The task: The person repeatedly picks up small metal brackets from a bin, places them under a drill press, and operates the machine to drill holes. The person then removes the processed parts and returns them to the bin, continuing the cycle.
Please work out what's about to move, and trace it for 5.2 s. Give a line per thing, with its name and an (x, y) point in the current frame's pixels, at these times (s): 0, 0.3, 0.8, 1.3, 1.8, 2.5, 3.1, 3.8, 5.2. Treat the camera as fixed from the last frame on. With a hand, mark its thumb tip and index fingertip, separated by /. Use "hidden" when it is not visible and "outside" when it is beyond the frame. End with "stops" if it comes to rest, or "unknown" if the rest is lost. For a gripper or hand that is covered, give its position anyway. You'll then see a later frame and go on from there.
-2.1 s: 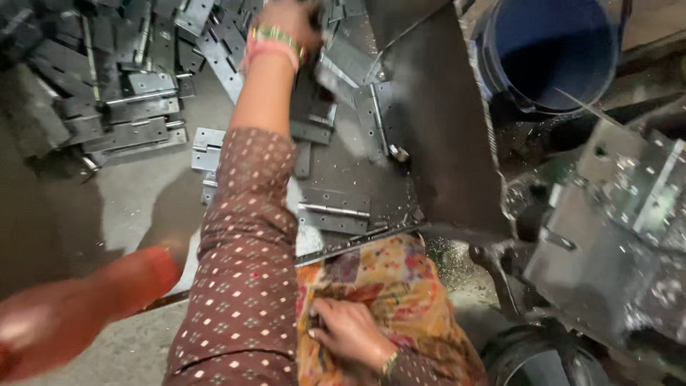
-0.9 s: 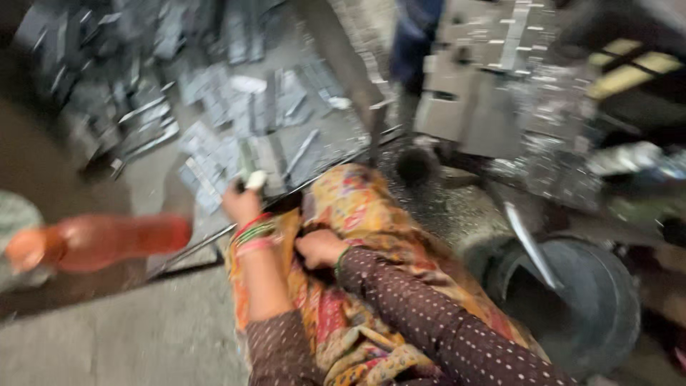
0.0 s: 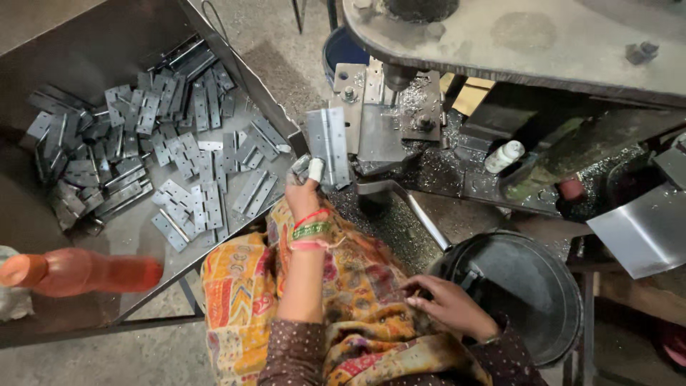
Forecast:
steel butt hinge: (378, 83) (378, 83) (378, 83) (378, 83) (378, 83) (376, 64) hidden hidden hidden
steel butt hinge: (328, 147) (309, 135) (340, 144) (381, 142) (384, 131) (382, 109) (384, 91) (383, 88) (384, 138)
bent metal drill press lever: (424, 220) (424, 220) (424, 220) (413, 200) (414, 206) (411, 222) (408, 223) (406, 228) (412, 213)
left hand: (319, 168)/(308, 161) (305, 161)/(295, 157) (331, 158)/(311, 150) (392, 170)/(374, 147) (384, 159)/(377, 144) (382, 137)/(378, 129) (384, 134)/(384, 132) (376, 118)/(377, 120) (387, 159)/(377, 138)
right hand: (408, 299)/(402, 284) (394, 297)/(389, 277) (400, 291)/(393, 276) (411, 219)/(427, 197) (413, 225)/(430, 215) (411, 240)/(424, 227) (411, 241)/(425, 230) (405, 245)/(417, 234) (411, 235)/(428, 229)

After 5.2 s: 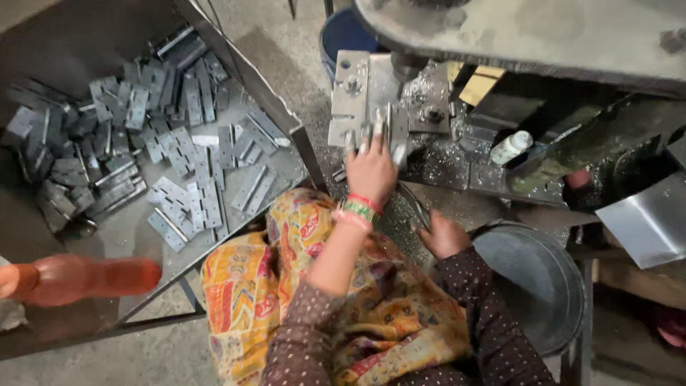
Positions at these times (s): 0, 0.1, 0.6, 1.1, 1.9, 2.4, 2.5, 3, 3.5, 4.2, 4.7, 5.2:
steel butt hinge: (388, 131) (389, 124) (388, 114) (386, 104) (387, 78) stops
steel butt hinge: (204, 204) (204, 204) (204, 204) (204, 204) (204, 204) (207, 201) (208, 200) (211, 197) (206, 195) (337, 119) (389, 136) (387, 119)
bent metal drill press lever: (416, 206) (418, 207) (415, 216) (411, 219) (419, 210) (422, 213) (437, 205) (450, 201) (450, 198) (422, 204) (419, 204) (411, 219)
left hand: (391, 152)/(380, 130) (391, 147)/(384, 131) (383, 142)/(380, 130) (383, 139)/(379, 136) (381, 113)/(382, 113) (373, 141)/(375, 130) (330, 160)/(328, 136) (224, 210)/(195, 206) (218, 209)/(199, 205) (351, 155)/(352, 131) (393, 167)/(383, 148) (389, 145)/(384, 136)
right hand: (415, 228)/(431, 221) (416, 228)/(432, 222) (414, 233)/(426, 222) (410, 237)/(424, 223) (418, 233)/(432, 228) (419, 233)/(434, 227) (432, 226)/(450, 224) (449, 225)/(467, 219) (446, 219)/(463, 208) (422, 227)/(438, 218) (415, 228)/(436, 219) (413, 234)/(425, 227)

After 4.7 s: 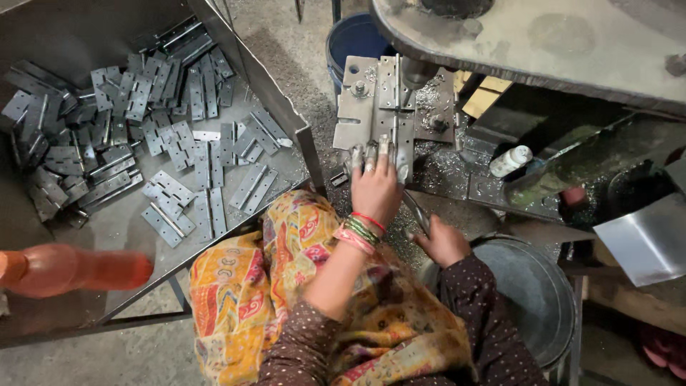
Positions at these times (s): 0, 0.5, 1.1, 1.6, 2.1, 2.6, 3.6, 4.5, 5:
steel butt hinge: (394, 142) (393, 125) (392, 104) (395, 90) (392, 83) (394, 97) (372, 135) (386, 117) (392, 108)
bent metal drill press lever: (417, 212) (407, 227) (408, 227) (409, 227) (414, 226) (416, 215) (415, 215) (411, 224) (408, 227)
left hand: (395, 173)/(386, 154) (391, 152)/(387, 142) (388, 140)/(386, 135) (393, 131)/(392, 126) (383, 120)/(385, 114) (389, 141)/(388, 141) (386, 159)/(361, 136) (373, 143)/(372, 124) (390, 141)/(389, 137)
right hand: (412, 236)/(433, 228) (409, 242)/(421, 236) (405, 243)/(420, 228) (409, 245)/(423, 232) (411, 242)/(425, 230) (413, 237)/(430, 236) (409, 236)/(428, 236) (409, 237)/(420, 230) (409, 243)/(422, 234)

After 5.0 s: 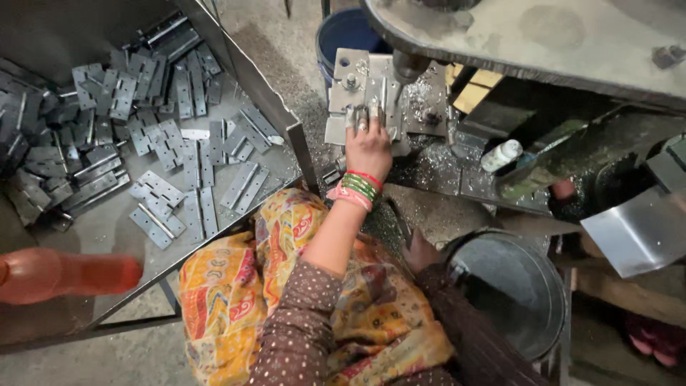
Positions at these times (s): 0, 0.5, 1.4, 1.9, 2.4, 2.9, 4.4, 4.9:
steel butt hinge: (384, 104) (386, 86) (385, 79) stops
steel butt hinge: (156, 192) (156, 192) (156, 192) (156, 192) (156, 192) (156, 192) (166, 192) (181, 205)
bent metal drill press lever: (401, 223) (405, 219) (407, 214) (405, 215) (401, 218) (432, 202) (465, 206) (463, 207)
left hand: (382, 137)/(381, 133) (385, 124)/(384, 121) (379, 116)/(378, 119) (379, 113)/(378, 117) (379, 111)/(378, 117) (287, 161)/(279, 141) (195, 191)/(166, 164) (184, 201)/(172, 191)
right hand: (402, 239)/(415, 230) (406, 237)/(418, 228) (409, 234)/(421, 227) (403, 233)/(414, 228) (400, 233)/(413, 223) (430, 226)/(448, 220) (464, 233)/(483, 243) (461, 235)/(477, 243)

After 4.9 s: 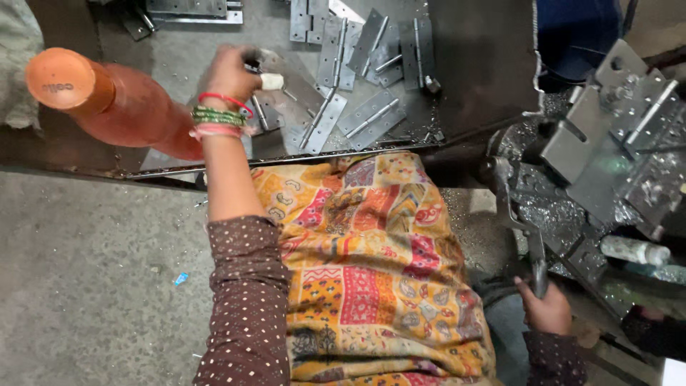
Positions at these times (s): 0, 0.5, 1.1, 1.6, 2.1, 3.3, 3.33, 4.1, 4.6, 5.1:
steel butt hinge: (284, 91) (387, 113) (613, 177) (603, 168) (614, 140) (628, 107) (627, 104) (637, 196) (583, 158) (595, 157)
bent metal drill press lever: (537, 257) (494, 238) (485, 228) (458, 229) (462, 228) (458, 230) (457, 227) (490, 232) (490, 231) (462, 230)
left hand: (273, 78)/(264, 57) (352, 117)/(373, 103) (537, 178)/(541, 160) (523, 178)/(517, 171) (536, 160)/(533, 156) (554, 126)/(546, 126) (553, 127)/(546, 126) (556, 200)/(559, 194) (542, 172)/(537, 132) (543, 165)/(543, 149)
right hand: (517, 281)/(524, 295) (479, 256)/(494, 265) (470, 247)/(481, 256) (449, 241)/(464, 239) (451, 245)/(468, 239) (448, 242)/(462, 238) (447, 242)/(461, 236) (475, 248)/(489, 253) (474, 247)/(487, 256) (453, 244)/(467, 242)

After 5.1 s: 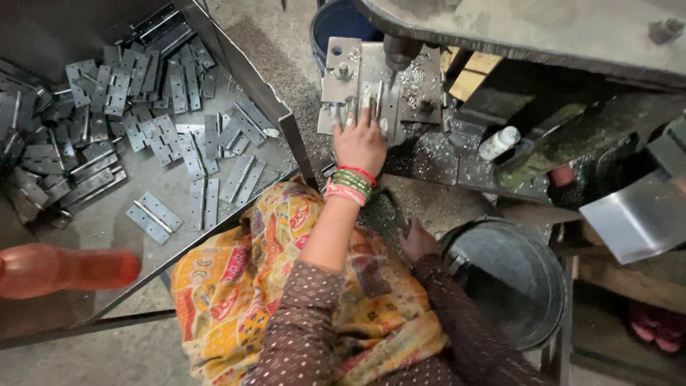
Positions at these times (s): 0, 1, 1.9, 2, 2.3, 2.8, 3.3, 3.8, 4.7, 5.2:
steel butt hinge: (378, 108) (378, 78) (380, 65) stops
steel butt hinge: (153, 218) (153, 218) (153, 218) (153, 218) (153, 218) (167, 216) (176, 227) (328, 113) (379, 113) (379, 111)
bent metal drill press lever: (399, 213) (406, 204) (401, 213) (407, 211) (435, 190) (450, 192) (438, 196) (409, 200) (404, 211) (409, 203)
left hand: (379, 132)/(373, 122) (378, 123)/(377, 121) (377, 109)/(377, 111) (364, 121)/(365, 109) (228, 165)/(213, 154) (191, 196)/(165, 185) (181, 215)/(176, 211) (312, 126)/(305, 102) (376, 143)/(372, 138) (376, 141)/(374, 138)
right hand: (398, 229)/(411, 220) (405, 231)/(417, 225) (399, 230)/(411, 221) (407, 228)/(418, 229) (434, 216)/(456, 216) (448, 218)/(468, 225) (432, 220)/(455, 222) (408, 222)/(426, 223) (405, 229)/(417, 227) (407, 225)/(420, 220)

